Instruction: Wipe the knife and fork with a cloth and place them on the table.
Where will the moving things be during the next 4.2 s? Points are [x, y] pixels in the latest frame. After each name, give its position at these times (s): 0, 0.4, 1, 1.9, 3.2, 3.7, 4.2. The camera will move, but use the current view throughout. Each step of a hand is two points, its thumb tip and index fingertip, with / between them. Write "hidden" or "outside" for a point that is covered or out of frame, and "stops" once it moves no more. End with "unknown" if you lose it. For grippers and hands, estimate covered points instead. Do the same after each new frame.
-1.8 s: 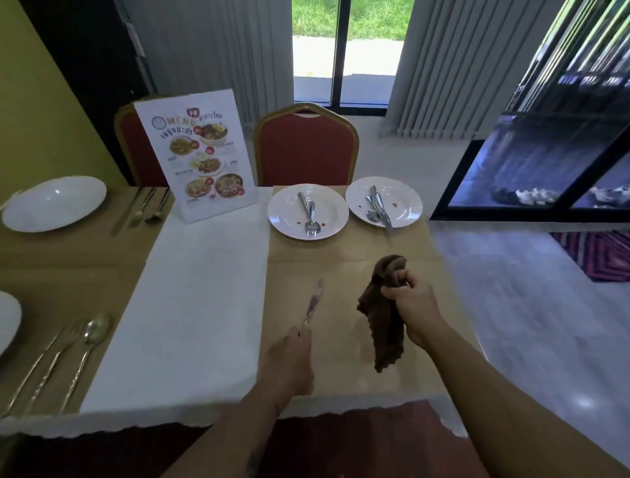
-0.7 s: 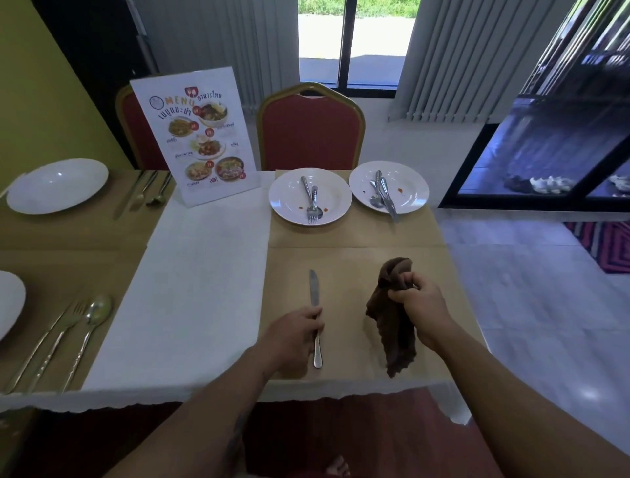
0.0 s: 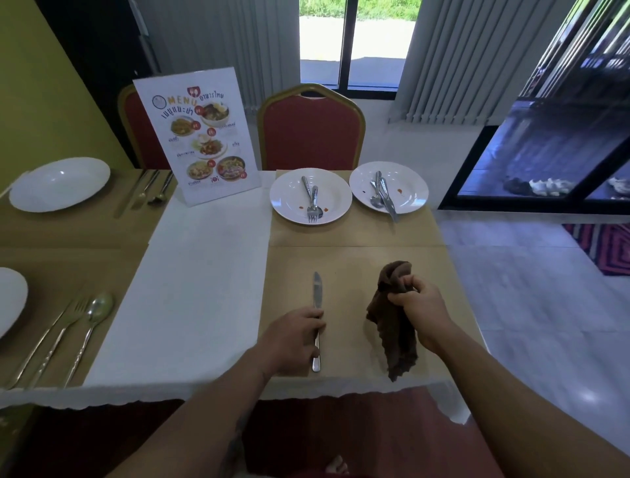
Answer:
dark brown cloth: [393, 317] [392, 309] [369, 272] [367, 253] [298, 255] [292, 254] [313, 223]
silver fork: [313, 204] [313, 204] [313, 204] [332, 198] [316, 196] [305, 200] [284, 267]
left hand: [318, 348]/[326, 318] [317, 320]/[322, 300] [297, 216]/[300, 221] [319, 208]/[319, 214] [304, 190]/[303, 187] [289, 206]/[289, 212] [286, 248]/[283, 253]
right hand: [392, 297]/[385, 289] [391, 289]/[387, 281] [372, 256]/[369, 249] [370, 243]/[368, 234] [305, 245]/[304, 231] [299, 244]/[299, 233] [328, 212]/[335, 205]

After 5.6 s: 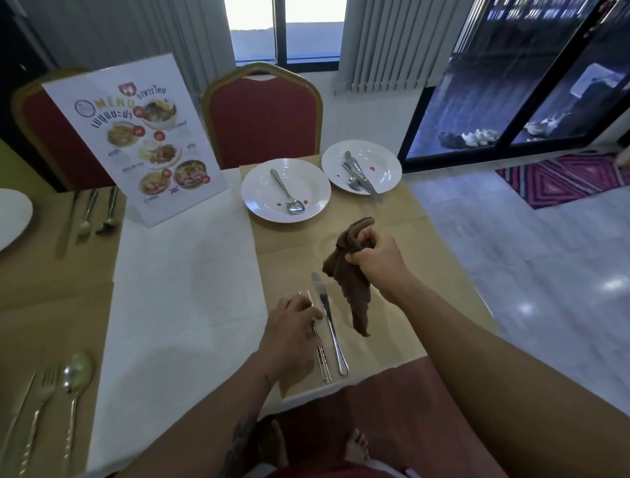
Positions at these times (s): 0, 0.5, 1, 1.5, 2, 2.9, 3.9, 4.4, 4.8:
dark brown cloth: [350, 271] [332, 265] [342, 268] [365, 241] [377, 240] [294, 215] [300, 223] [297, 216] [284, 232]
silver fork: [318, 340] [315, 328] stops
silver spoon: [286, 192] [286, 192] [286, 192] [288, 191] [296, 190] [269, 223] [282, 243] [301, 253] [290, 177]
left hand: [323, 335]/[325, 313] [284, 262]/[290, 255] [272, 218]/[278, 213] [283, 200]/[288, 186] [284, 186]/[287, 183] [271, 220]/[277, 209] [264, 195]/[272, 195] [290, 172]/[294, 174] [260, 149]/[270, 154]
right hand: [350, 258]/[356, 247] [339, 241]/[342, 235] [347, 238]/[343, 234] [371, 213]/[360, 211] [381, 212]/[372, 212] [298, 188]/[306, 181] [301, 191]/[311, 180] [301, 189]/[315, 184] [285, 199]/[293, 192]

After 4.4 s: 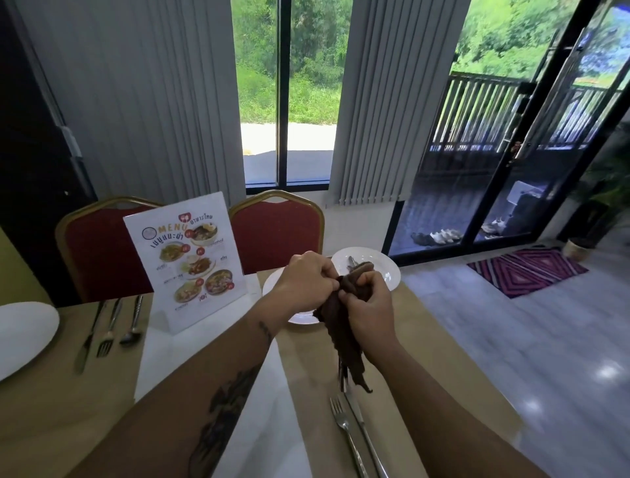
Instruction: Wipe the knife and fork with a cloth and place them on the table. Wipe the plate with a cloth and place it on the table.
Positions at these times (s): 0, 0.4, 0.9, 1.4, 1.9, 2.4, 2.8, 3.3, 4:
dark brown cloth: [341, 320] [331, 336] [330, 355] [373, 403] [395, 420] [389, 416] [384, 411] [365, 377] [404, 375]
silver spoon: [342, 355] [326, 286] [305, 302] [289, 327] [319, 428] [323, 451] [324, 453] [319, 441] [319, 441]
left hand: [334, 283]/[340, 285] [308, 265]/[317, 269] [284, 279]/[288, 284] [259, 299]/[264, 302] [304, 384]/[307, 386] [304, 406]/[308, 403] [303, 408]/[308, 404] [292, 348]/[294, 351] [295, 314]/[291, 307]
right hand: [343, 296]/[355, 292] [330, 306]/[338, 300] [320, 325]/[331, 313] [364, 383]/[365, 365] [382, 393]/[390, 378] [378, 393]/[388, 377] [373, 386]/[382, 371] [365, 346]/[367, 339] [395, 356]/[393, 350]

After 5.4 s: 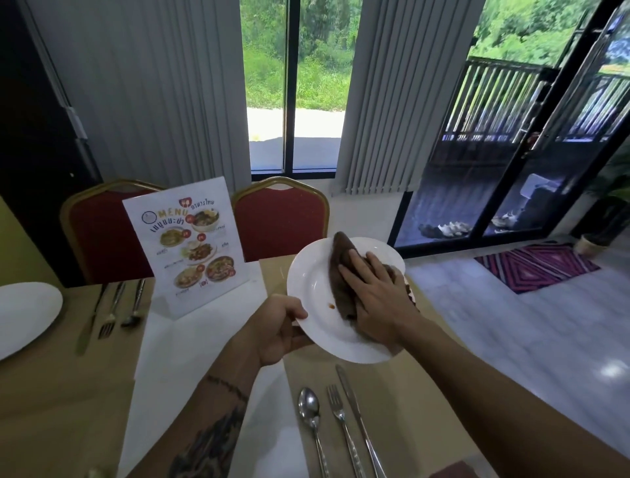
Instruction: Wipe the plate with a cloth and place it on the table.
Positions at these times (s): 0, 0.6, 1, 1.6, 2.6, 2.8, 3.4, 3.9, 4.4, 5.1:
dark brown cloth: [346, 281] [339, 322] [329, 295] [335, 338] [374, 297] [382, 295] [345, 293] [373, 272] [348, 303] [361, 233]
round white plate: [346, 301] [332, 290] [354, 305] [328, 290] [326, 286] [327, 296] [355, 291] [364, 304] [338, 276] [358, 282]
left hand: [308, 318]/[322, 303] [306, 310]/[309, 295] [312, 315]/[328, 307] [303, 309]/[310, 281] [296, 319]/[301, 286] [291, 291]/[296, 283] [306, 284]/[317, 281] [319, 289]/[327, 288] [298, 277]/[299, 262] [317, 280]/[323, 264]
right hand: [350, 305]/[340, 264] [355, 332]/[324, 318] [334, 311]/[324, 276] [334, 336]/[322, 319] [372, 280]/[382, 256] [378, 279]/[379, 257] [351, 322]/[325, 293] [356, 305]/[355, 267] [356, 327]/[330, 302] [349, 268]/[346, 230]

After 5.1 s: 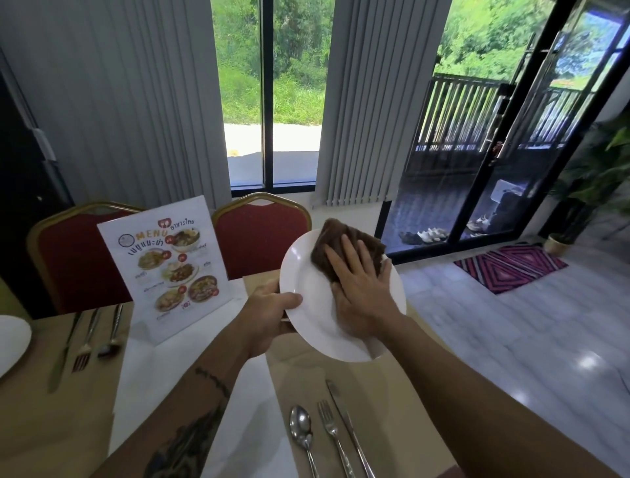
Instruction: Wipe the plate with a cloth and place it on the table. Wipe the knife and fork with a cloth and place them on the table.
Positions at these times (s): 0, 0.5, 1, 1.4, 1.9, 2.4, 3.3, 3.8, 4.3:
dark brown cloth: [343, 246] [379, 268] [386, 280] [377, 275] [347, 313] [347, 328] [491, 387] [466, 377] [416, 347]
round white plate: [343, 295] [334, 307] [327, 290] [332, 286] [322, 290] [352, 315] [410, 403] stops
left hand: [302, 296]/[307, 279] [298, 302]/[306, 295] [283, 275]/[287, 274] [294, 290]/[296, 288] [288, 309]/[290, 296] [315, 328]/[318, 317] [372, 402]/[373, 399] [370, 392]/[371, 390] [336, 337]/[343, 333]
right hand: [333, 281]/[328, 244] [384, 294]/[373, 271] [387, 307]/[381, 282] [378, 313]/[372, 285] [366, 335]/[347, 319] [365, 352]/[347, 334] [510, 403]/[484, 363] [479, 382]/[463, 352] [433, 325]/[412, 326]

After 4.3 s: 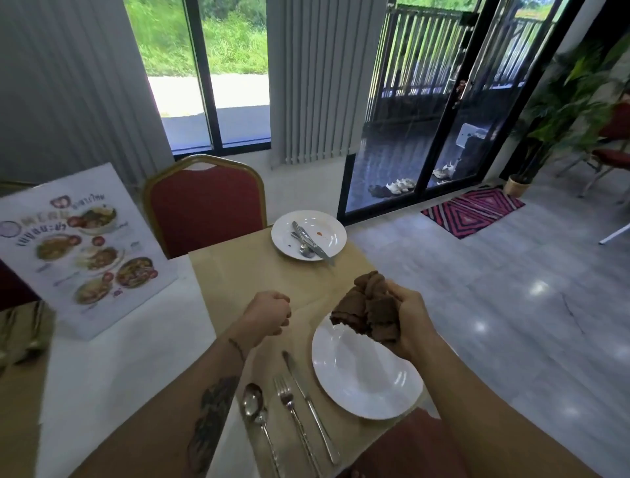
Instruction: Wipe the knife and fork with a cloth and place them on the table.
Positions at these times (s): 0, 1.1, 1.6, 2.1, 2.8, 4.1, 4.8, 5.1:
dark brown cloth: [367, 309] [393, 270] [350, 278] [269, 280] [210, 309] [252, 323] [305, 284] [303, 278]
silver table knife: [313, 243] [322, 234] [333, 247] [247, 313] [173, 257] [197, 301] [237, 274] [243, 263]
left hand: [285, 309]/[293, 303] [331, 262]/[334, 261] [327, 282]/[331, 281] [230, 342]/[239, 345] [150, 268]/[155, 266] [202, 298]/[211, 295] [238, 267]/[239, 269] [244, 257]/[244, 259]
right hand: [383, 285]/[363, 289] [404, 258]/[393, 256] [348, 262]/[344, 259] [273, 269]/[276, 256] [212, 295]/[203, 286] [252, 323]/[250, 304] [307, 282]/[303, 270] [303, 277]/[299, 266]

